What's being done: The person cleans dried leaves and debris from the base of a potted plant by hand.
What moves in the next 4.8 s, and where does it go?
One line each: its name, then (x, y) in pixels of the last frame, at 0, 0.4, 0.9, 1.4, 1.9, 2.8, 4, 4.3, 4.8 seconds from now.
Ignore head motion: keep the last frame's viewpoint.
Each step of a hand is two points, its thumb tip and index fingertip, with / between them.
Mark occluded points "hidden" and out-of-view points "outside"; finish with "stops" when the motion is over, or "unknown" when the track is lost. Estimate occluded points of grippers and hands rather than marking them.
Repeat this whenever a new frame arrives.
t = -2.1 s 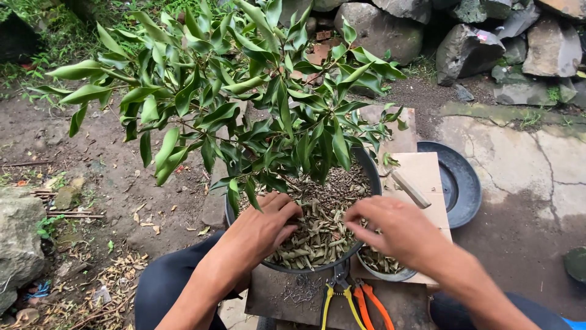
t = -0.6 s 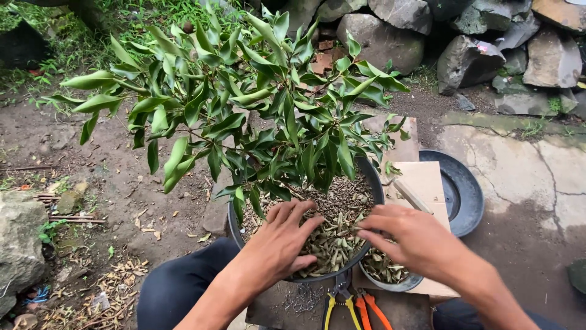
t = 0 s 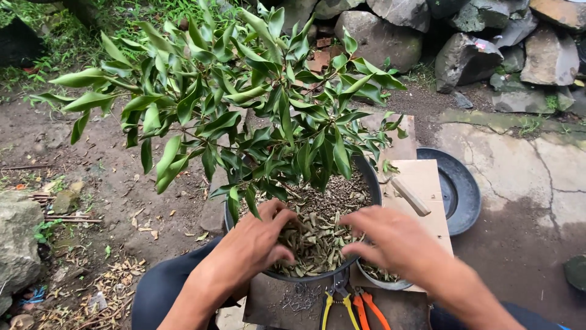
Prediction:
pile of dried leaves: (317, 248) (307, 248) (311, 244) (299, 247) (290, 245) (305, 246) (312, 247) stops
left hand: (298, 261)/(294, 219) (299, 246)/(303, 217) (308, 265)/(300, 228) (288, 253)/(284, 227) (256, 238)/(285, 220) (288, 233)/(281, 228) (293, 235)/(308, 212) (300, 235)/(307, 207) (299, 238)/(306, 218)
right hand: (342, 255)/(339, 222) (319, 243)/(317, 226) (321, 248)/(323, 219) (306, 269)/(305, 225) (308, 267)/(304, 263) (329, 236)/(325, 223) (329, 232)/(330, 221) (326, 235)/(324, 223) (330, 232)/(332, 223)

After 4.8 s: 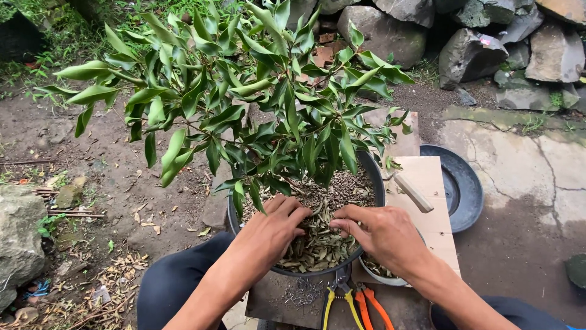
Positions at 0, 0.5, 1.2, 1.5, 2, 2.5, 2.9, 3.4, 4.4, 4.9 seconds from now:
pile of dried leaves: (317, 241) (322, 238) (311, 242) (312, 245) (313, 242) (304, 239) (305, 237) (310, 240) (311, 242) (300, 242)
left hand: (301, 233)/(309, 213) (302, 232)/(305, 214) (298, 225)/(290, 213) (299, 228)/(302, 219) (302, 249)/(305, 225) (290, 263)/(283, 231) (289, 244)/(295, 221) (295, 264)/(306, 211) (297, 232)/(297, 222) (293, 230)/(293, 220)
right hand: (333, 227)/(335, 219) (370, 221)/(365, 218) (328, 256)/(326, 217) (327, 234)/(325, 219) (330, 244)/(321, 221) (315, 259)/(317, 218) (321, 243)/(317, 210) (322, 255)/(316, 217) (323, 235)/(323, 221) (310, 242)/(309, 232)

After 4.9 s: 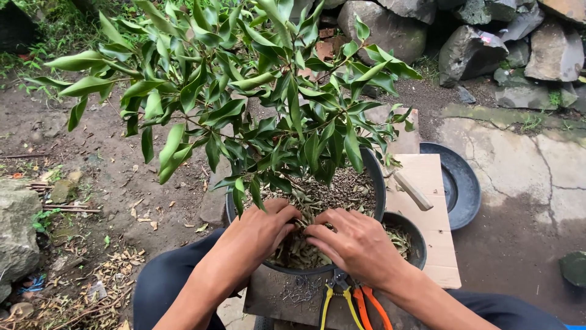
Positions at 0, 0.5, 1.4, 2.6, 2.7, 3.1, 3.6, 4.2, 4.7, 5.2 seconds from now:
pile of dried leaves: (300, 240) (297, 241) (321, 237) (310, 239) (307, 240) (308, 238) (311, 239) (311, 237) (303, 240) (304, 241)
left hand: (294, 228)/(294, 217) (291, 226)/(290, 219) (294, 228)/(306, 217) (298, 229)/(301, 208) (289, 221)/(290, 201) (294, 241)/(291, 221) (288, 260)/(307, 220) (289, 245)/(298, 206) (289, 243)/(290, 223) (291, 246)/(293, 226)
right hand: (310, 240)/(310, 230) (308, 242)/(308, 233) (400, 234)/(401, 233) (323, 240)/(324, 225) (328, 235)/(330, 219) (324, 244)/(320, 215) (340, 248)/(327, 229) (338, 230)/(335, 214) (323, 243)/(319, 224) (323, 243)/(315, 223)

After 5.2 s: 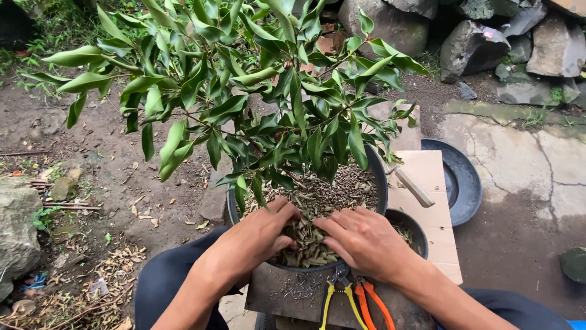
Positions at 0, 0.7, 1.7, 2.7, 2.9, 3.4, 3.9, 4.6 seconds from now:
pile of dried leaves: (306, 239) (304, 239) (306, 238) (323, 237) (327, 236) (310, 238) stops
left hand: (293, 244)/(295, 224) (296, 231)/(292, 212) (279, 224)/(275, 201) (303, 229)/(302, 194) (310, 227)/(306, 189) (301, 218)/(300, 186) (296, 222)/(297, 206) (297, 225)/(297, 210)
right hand: (325, 240)/(317, 221) (320, 239)/(314, 221) (337, 227)/(339, 216) (395, 214)/(401, 208) (361, 220)/(359, 199) (325, 219)/(306, 190) (320, 228)/(314, 218) (319, 240)/(317, 210)

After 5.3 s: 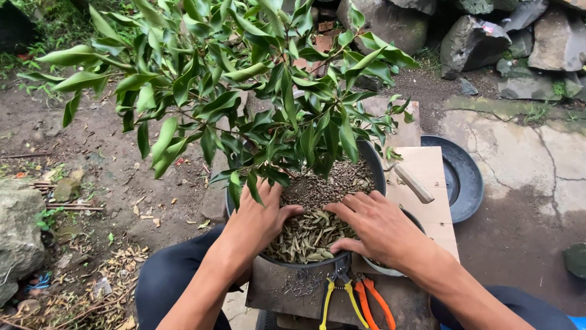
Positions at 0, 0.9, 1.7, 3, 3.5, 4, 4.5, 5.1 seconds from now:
left hand: (267, 215)/(300, 202) (296, 233)/(296, 222) (289, 227)/(296, 204) (289, 256)/(291, 209) (296, 257)/(294, 200) (306, 249)/(299, 184) (297, 223)/(296, 204) (294, 215)/(300, 197)
right hand: (327, 250)/(327, 206) (324, 244)/(322, 207) (318, 230)/(317, 200) (338, 227)/(331, 192) (335, 246)/(328, 201) (318, 243)/(319, 182) (323, 238)/(324, 208) (314, 235)/(312, 216)

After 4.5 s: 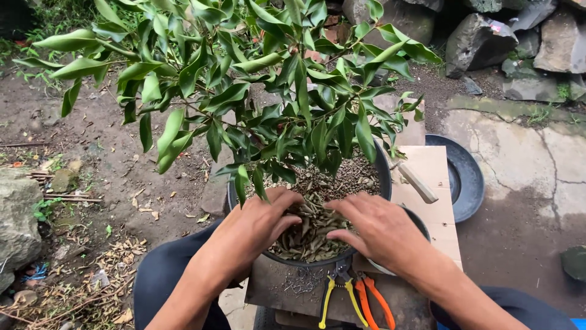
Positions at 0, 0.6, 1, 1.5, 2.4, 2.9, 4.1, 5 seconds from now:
pile of dried leaves: (310, 228) (304, 231) (300, 231) (303, 232) (312, 233) (309, 235) (321, 233) (311, 234)
left hand: (302, 221)/(300, 201) (298, 213)/(305, 194) (289, 211)/(299, 187) (295, 229)/(301, 200) (302, 226)/(302, 202) (304, 225)/(299, 200) (305, 220)/(301, 213) (301, 223)/(298, 215)
right hand: (327, 236)/(329, 206) (318, 233)/(316, 214) (318, 232)/(311, 216) (313, 242)/(305, 226) (327, 220)/(327, 209) (320, 226)/(317, 215) (346, 231)/(343, 211) (326, 233)/(327, 216)

